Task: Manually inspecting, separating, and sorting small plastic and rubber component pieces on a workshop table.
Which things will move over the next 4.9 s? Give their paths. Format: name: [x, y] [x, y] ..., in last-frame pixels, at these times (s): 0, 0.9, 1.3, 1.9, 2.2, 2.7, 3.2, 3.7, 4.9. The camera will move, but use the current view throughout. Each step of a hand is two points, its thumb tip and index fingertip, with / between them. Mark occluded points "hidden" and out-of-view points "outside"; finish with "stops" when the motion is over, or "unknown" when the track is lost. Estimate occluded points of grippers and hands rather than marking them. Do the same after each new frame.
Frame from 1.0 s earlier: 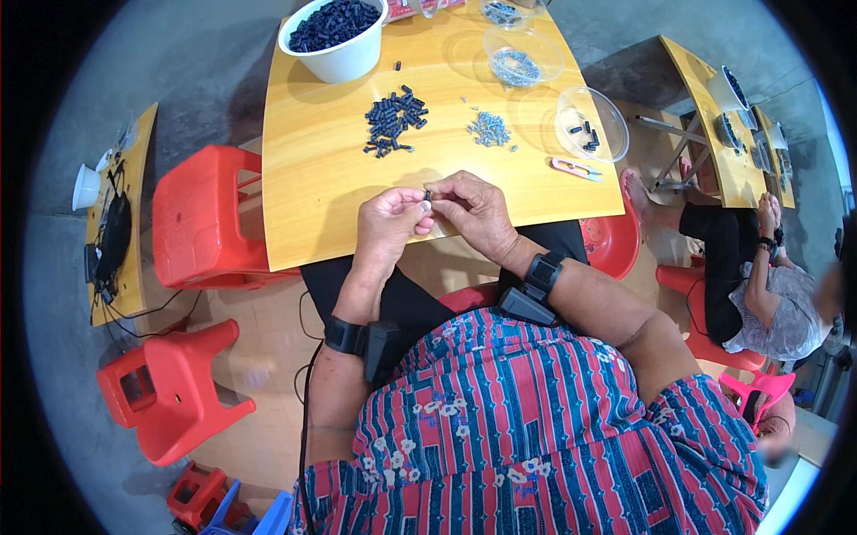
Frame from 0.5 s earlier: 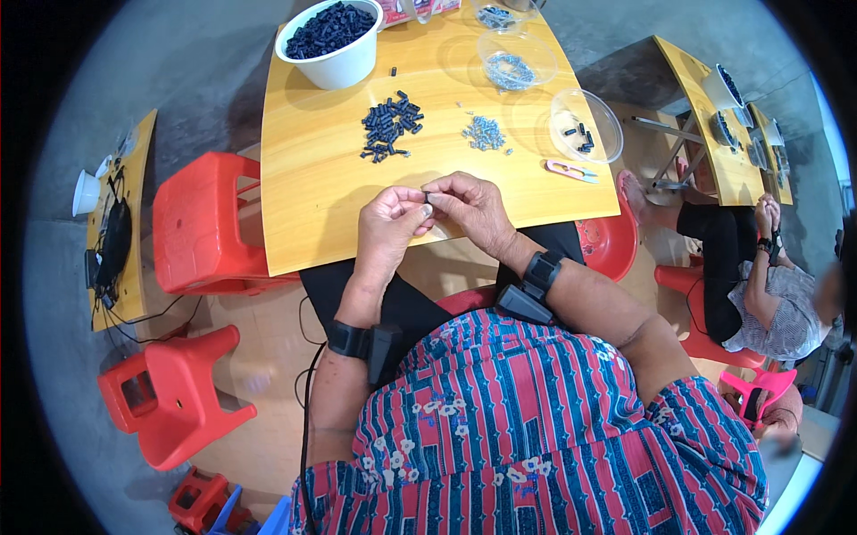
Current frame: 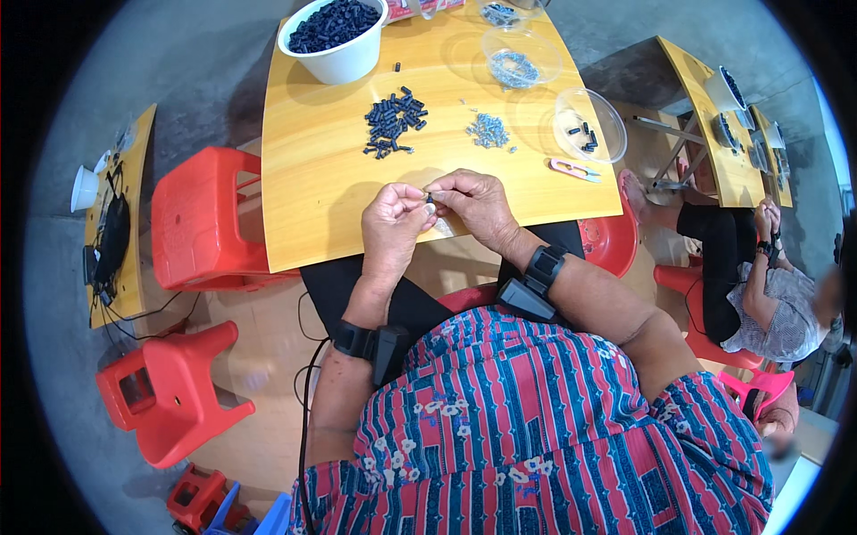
left hand: [430, 204]/[420, 194] [425, 201]/[419, 185] [425, 201]/[427, 185] [444, 220]/[430, 182] [445, 218]/[432, 186] [444, 214]/[432, 185] [427, 202]/[414, 175] [427, 209]/[425, 180] [419, 203]/[416, 191]
right hand: [436, 193]/[429, 192] [427, 217]/[427, 192] [430, 219]/[425, 193] [438, 215]/[430, 191] [435, 216]/[429, 197] [435, 214]/[430, 198] [441, 205]/[440, 185] [591, 135]/[588, 120] [421, 153]/[421, 153]

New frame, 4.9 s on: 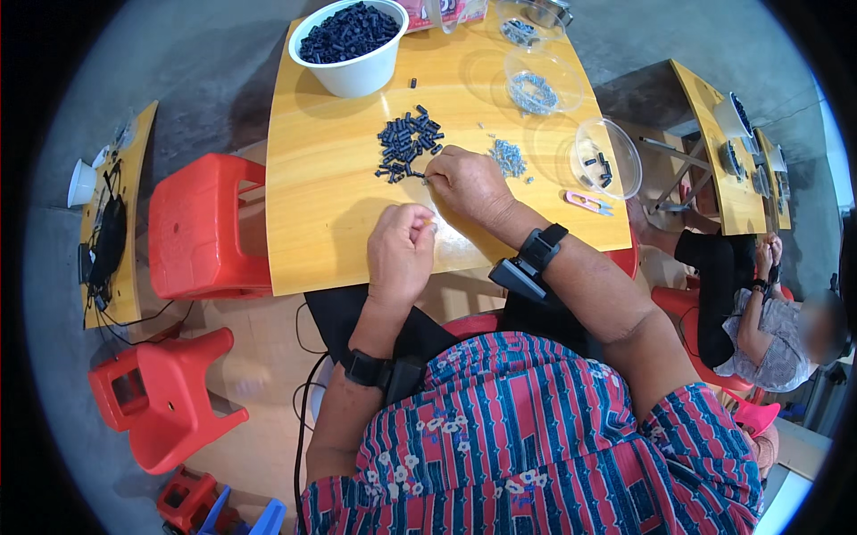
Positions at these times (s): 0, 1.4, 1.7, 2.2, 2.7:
small thin dark component: [419, 175] [429, 185] stops
left hand: [431, 229]/[428, 217] [422, 193]/[419, 184] [423, 193]/[420, 185] [428, 193]/[422, 195] [426, 191]/[419, 195]
right hand: [435, 176]/[434, 175] [446, 189]/[445, 186] stops

